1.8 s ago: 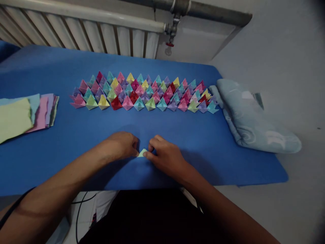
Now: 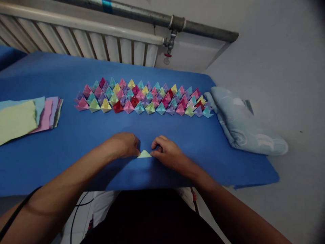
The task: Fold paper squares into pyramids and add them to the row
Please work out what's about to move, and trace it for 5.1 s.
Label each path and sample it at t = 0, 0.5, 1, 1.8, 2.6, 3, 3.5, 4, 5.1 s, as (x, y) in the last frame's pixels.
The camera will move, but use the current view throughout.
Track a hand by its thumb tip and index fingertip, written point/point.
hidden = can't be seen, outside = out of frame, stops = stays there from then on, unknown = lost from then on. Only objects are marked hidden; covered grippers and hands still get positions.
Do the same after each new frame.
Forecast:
light green folded paper pyramid: (145, 155) (143, 155) (144, 153) (144, 157) (143, 125) (142, 127) (142, 128) (142, 123) (139, 125)
left hand: (138, 153)/(134, 153) (138, 152)/(134, 153) (141, 155)/(134, 154) (134, 152)/(135, 153) (141, 124)/(145, 125) (141, 125)/(142, 126) (140, 124)/(140, 127) (133, 119)/(133, 123) (135, 125)/(134, 123)
right hand: (153, 152)/(153, 150) (149, 154)/(150, 151) (147, 154)/(149, 151) (153, 157)/(150, 158) (150, 123)/(147, 122) (147, 126)/(144, 125) (145, 126)/(143, 129) (152, 124)/(149, 126) (146, 129)/(145, 131)

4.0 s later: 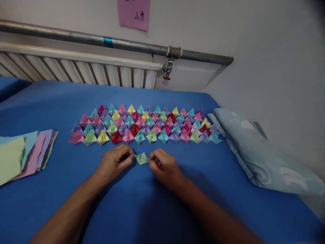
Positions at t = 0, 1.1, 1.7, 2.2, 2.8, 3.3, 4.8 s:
light green folded paper pyramid: (142, 159) (138, 161) (140, 164) (139, 163) (139, 163) (139, 163) (133, 167)
left hand: (132, 155)/(132, 159) (134, 159)/(133, 157) (137, 161)/(140, 158) (135, 157)/(140, 152) (136, 157)/(136, 159) (135, 156)/(135, 159) (130, 161)/(136, 158)
right hand: (153, 160)/(150, 163) (146, 167)/(146, 171) (143, 163)/(141, 162) (143, 158)/(142, 161) (142, 155)/(143, 158) (142, 155)/(142, 157) (141, 163)/(137, 163)

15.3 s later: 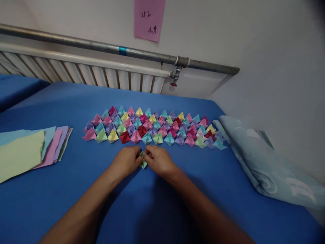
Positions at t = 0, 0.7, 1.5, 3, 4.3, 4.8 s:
light green folded paper pyramid: (144, 161) (144, 160) (144, 161) (144, 166) stops
left hand: (139, 156)/(139, 159) (136, 157)/(136, 157) (135, 149)/(133, 151) (141, 161)/(140, 163) (145, 177)/(141, 173) (142, 173)/(144, 176)
right hand: (145, 155)/(146, 158) (152, 158)/(151, 157) (155, 164)/(152, 169) (147, 161)/(148, 162) (191, 192)/(188, 194) (185, 192)/(182, 193)

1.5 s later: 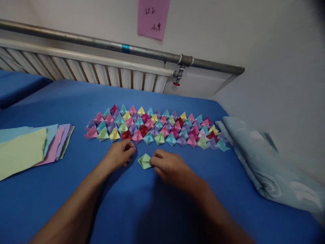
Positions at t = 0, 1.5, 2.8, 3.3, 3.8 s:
light green folded paper pyramid: (145, 161) (145, 166) (147, 167) (146, 166) (128, 178)
left hand: (136, 149)/(134, 151) (142, 161)/(141, 163) (146, 177)/(142, 174) (143, 173)/(145, 176) (125, 186)/(128, 189)
right hand: (157, 164)/(153, 169) (148, 161)/(149, 162) (193, 193)/(189, 196) (187, 193)/(183, 194) unknown

